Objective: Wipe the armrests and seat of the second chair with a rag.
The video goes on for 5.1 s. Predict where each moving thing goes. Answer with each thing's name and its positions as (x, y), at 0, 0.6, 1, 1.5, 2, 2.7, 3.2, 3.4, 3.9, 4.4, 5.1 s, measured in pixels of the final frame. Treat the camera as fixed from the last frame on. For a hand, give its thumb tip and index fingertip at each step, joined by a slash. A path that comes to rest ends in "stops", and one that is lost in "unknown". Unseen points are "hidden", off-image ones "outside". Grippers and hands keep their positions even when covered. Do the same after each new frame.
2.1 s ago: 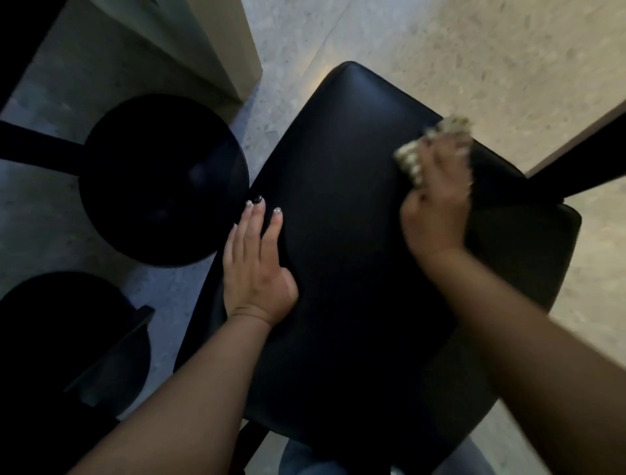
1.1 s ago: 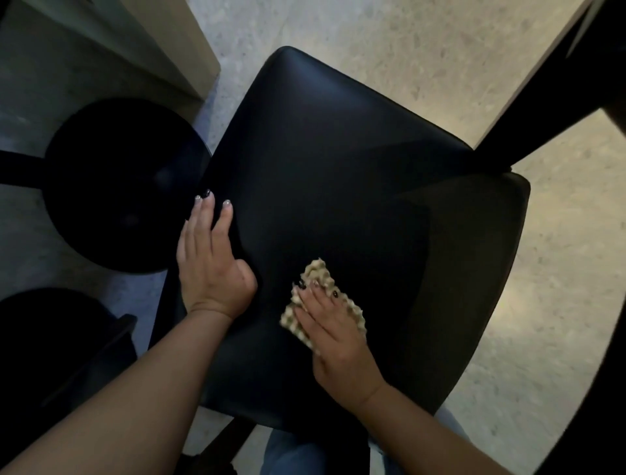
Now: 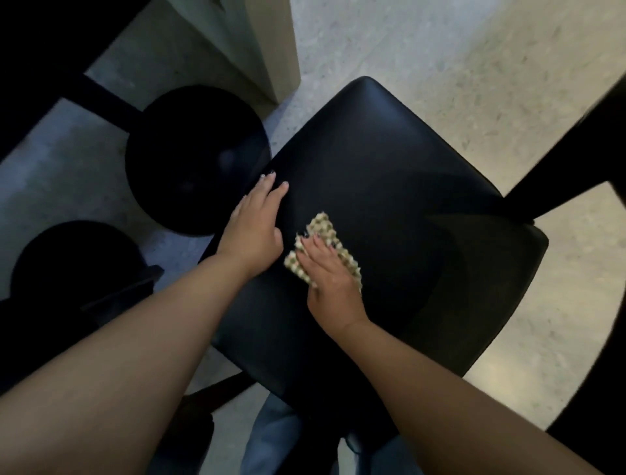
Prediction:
checkered rag: (321, 251) (314, 443) hidden hidden hidden hidden hidden hidden hidden hidden hidden
left hand: (268, 230)/(279, 182) (203, 359)/(193, 310) unknown
right hand: (321, 277)/(303, 251) (305, 397)/(273, 387) unknown

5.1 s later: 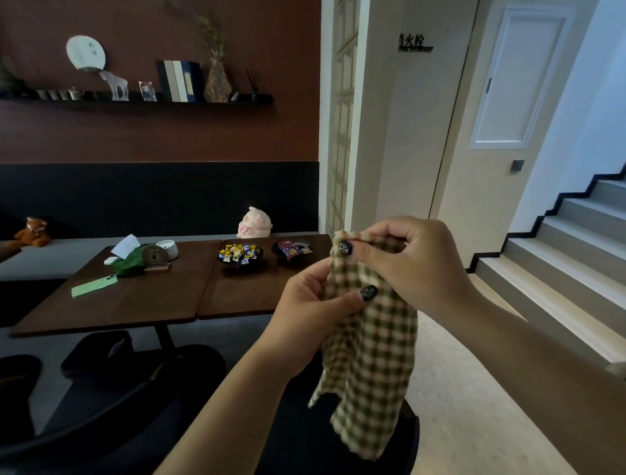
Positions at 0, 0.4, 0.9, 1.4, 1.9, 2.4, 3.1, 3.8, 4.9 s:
checkered rag: (372, 348) (330, 313) (370, 279) (355, 310) (328, 266) (333, 256) (331, 256) (359, 367) (324, 369)
left hand: (366, 296)/(368, 267) (316, 255)/(306, 224) (319, 258)/(331, 249) (289, 261)/(304, 258) (305, 236)/(324, 237) (311, 233)/(330, 232) (310, 229)/(329, 227) (333, 340)/(311, 330) (316, 335)/(321, 337)
right hand: (344, 242)/(350, 234) (362, 270)/(356, 258) (374, 227)/(379, 187) (360, 293)/(349, 291) (332, 306)/(341, 297) (341, 297)/(342, 302) (339, 302)/(348, 306) (356, 320)/(361, 309) (333, 358)/(335, 349)

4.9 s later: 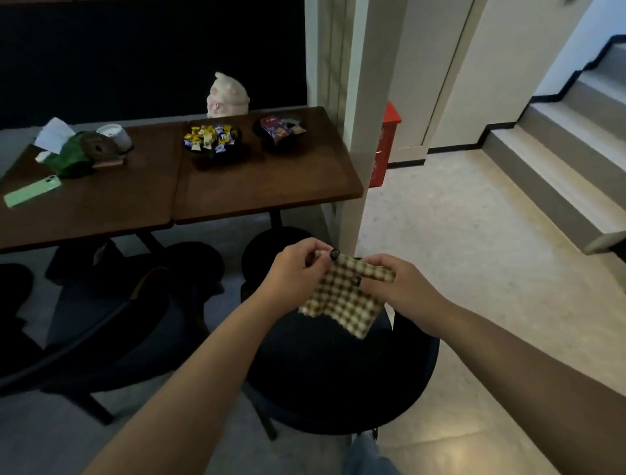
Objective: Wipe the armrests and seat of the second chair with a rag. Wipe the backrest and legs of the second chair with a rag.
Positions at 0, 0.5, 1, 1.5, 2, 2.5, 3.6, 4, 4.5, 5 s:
checkered rag: (342, 294) (371, 301) (362, 359) (362, 354) (352, 317) (337, 297) (325, 235) (288, 221) (145, 317) (137, 268)
black padded chair with wooden armrests: (328, 357) (328, 357) (328, 343) (327, 336) (318, 309) (306, 291) (314, 285) stops
left hand: (330, 251)/(337, 255) (328, 304)/(331, 303) (315, 371)/(309, 385) (314, 355)/(296, 369) (309, 322)/(293, 331) (294, 304)/(275, 314) (299, 232)/(298, 224) (244, 211)/(244, 208) outside (54, 297)/(62, 292)
right hand: (354, 279)/(355, 268) (374, 292)/(371, 289) (376, 340)/(373, 342) (381, 339)/(376, 338) (367, 301)/(364, 303) (351, 282)/(351, 287) (325, 219)/(322, 216) (281, 197)/(279, 185) (148, 299)/(153, 289) (142, 261)/(139, 251)

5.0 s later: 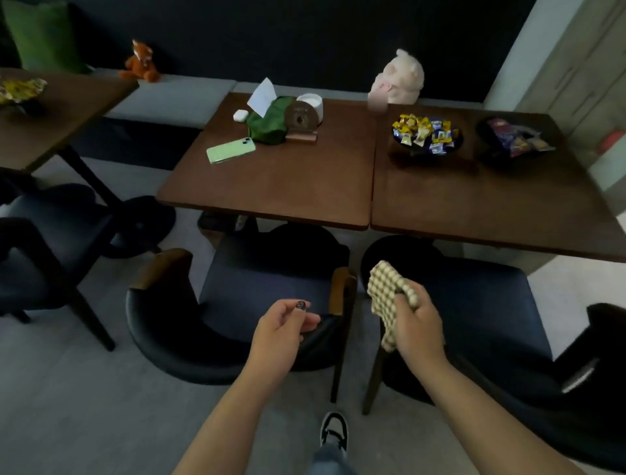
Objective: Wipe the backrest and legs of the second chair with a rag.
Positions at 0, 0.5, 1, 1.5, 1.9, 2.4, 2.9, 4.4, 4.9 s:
checkered rag: (387, 299) (341, 283) (334, 278) (360, 293) (326, 289) (339, 266) (348, 272) (305, 322) (286, 326)
left hand: (300, 307)/(309, 304) (304, 298)/(310, 300) (304, 309)/(308, 315) (306, 303)/(314, 305) (302, 302)/(309, 303) (314, 298)/(319, 301) (321, 302)/(330, 299) (216, 343)/(224, 344) (203, 329)/(200, 339)
right hand: (397, 292)/(392, 277) (313, 310)/(316, 298) (302, 295)/(319, 312) (340, 265)/(340, 271) (322, 282)/(328, 285) (340, 269)/(333, 270) (351, 273)/(346, 266) (298, 323)/(306, 315) (282, 325)/(291, 333)

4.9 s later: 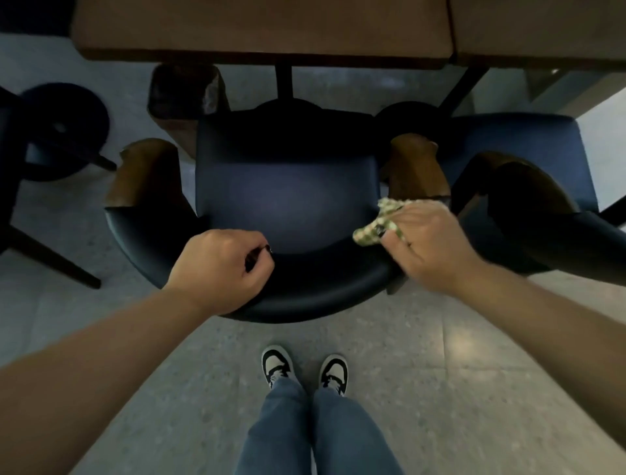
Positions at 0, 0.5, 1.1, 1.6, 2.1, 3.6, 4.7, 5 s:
checkered rag: (381, 223) (333, 262) (164, 224) (187, 187) (170, 138) (145, 142) (110, 148) (187, 187)
left hand: (267, 249)/(261, 263) (207, 214)/(214, 229) (133, 169)/(157, 180) (138, 151)/(151, 173) (135, 153)/(154, 176) (97, 168)/(130, 170) (121, 173)/(141, 177) (139, 175)/(160, 179)
right hand: (385, 222)/(383, 230) (308, 270)/(312, 271) (138, 215)/(142, 233) (181, 180)/(186, 204) (171, 138)/(162, 152) (150, 142)/(135, 147) (126, 135)/(103, 154) (175, 200)/(181, 207)

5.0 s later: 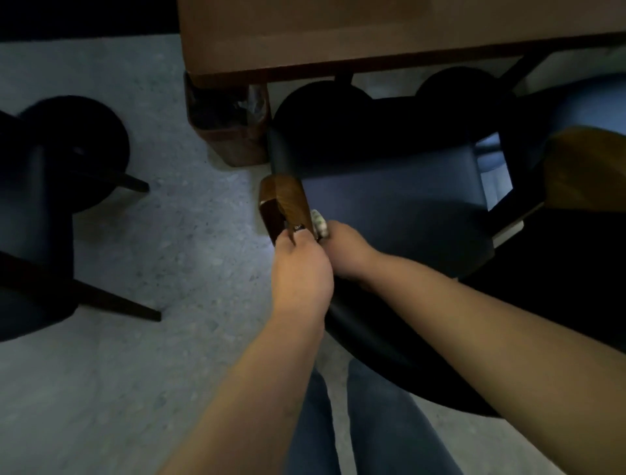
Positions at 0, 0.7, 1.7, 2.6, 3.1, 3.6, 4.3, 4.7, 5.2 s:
checkered rag: (319, 224) (344, 281) (428, 302) (572, 235) (421, 318) (399, 319) (542, 240) (422, 308) (318, 256)
left hand: (300, 232)/(309, 228) (292, 231)/(303, 233) (317, 309)/(293, 310) (313, 316)/(297, 324) (319, 315)/(303, 318) (290, 278)/(287, 294) (289, 278)/(290, 296) (292, 278)/(293, 295) (288, 282)/(296, 299)
right hand: (312, 244)/(311, 249) (363, 291)/(322, 272) (463, 319)/(412, 295) (600, 242)/(587, 240) (443, 327)/(433, 336) (432, 330)/(388, 311) (571, 247)/(553, 247) (438, 317)/(424, 319) (327, 272)/(317, 276)

